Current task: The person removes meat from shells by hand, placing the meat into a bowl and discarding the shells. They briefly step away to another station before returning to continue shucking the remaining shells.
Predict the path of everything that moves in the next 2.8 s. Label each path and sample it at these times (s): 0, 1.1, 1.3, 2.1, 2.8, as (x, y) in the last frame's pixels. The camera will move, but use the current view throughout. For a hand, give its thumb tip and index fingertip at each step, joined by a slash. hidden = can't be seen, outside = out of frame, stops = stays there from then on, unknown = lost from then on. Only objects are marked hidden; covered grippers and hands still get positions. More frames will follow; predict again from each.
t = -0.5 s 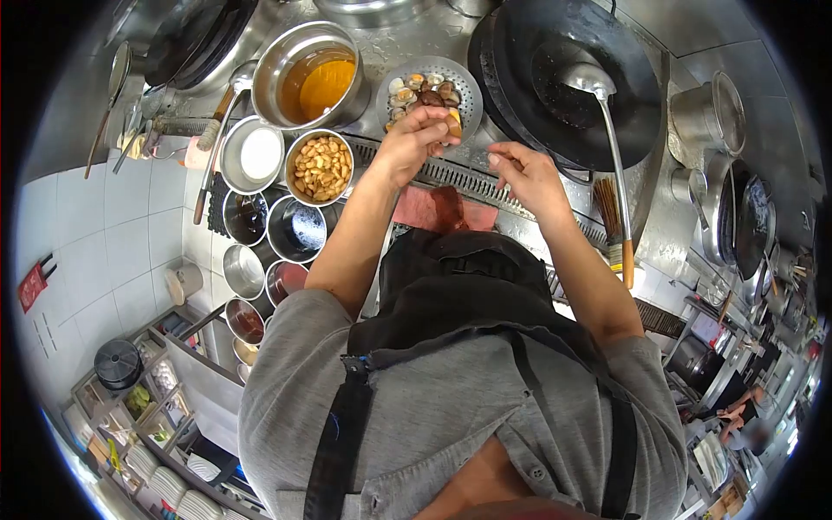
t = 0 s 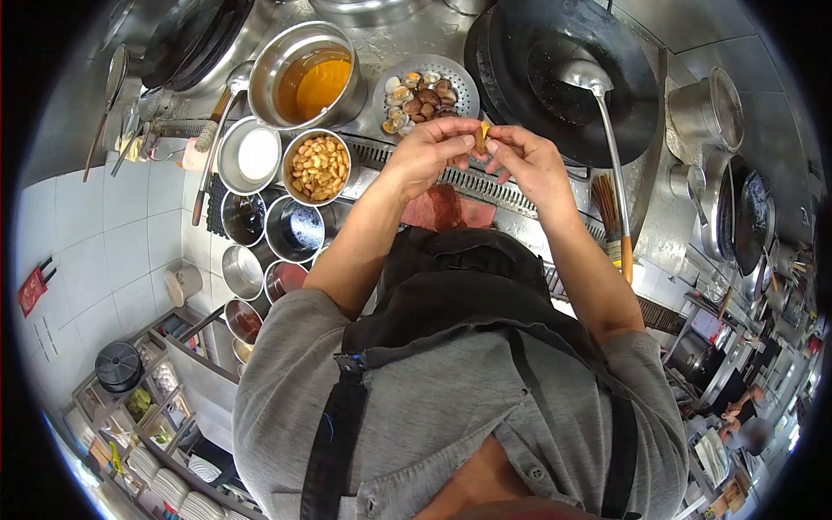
small clam with yellow meat: (481, 136) (481, 141) (484, 146) (484, 151) (483, 162)
left hand: (470, 135)/(481, 126) (482, 149)/(485, 139) (480, 152)/(486, 133) (480, 162)/(483, 146) (474, 166)/(478, 133)
right hand: (492, 141)/(487, 131) (486, 152)/(490, 143) (495, 142)/(495, 138) (491, 148)/(494, 156) (493, 152)/(499, 170)

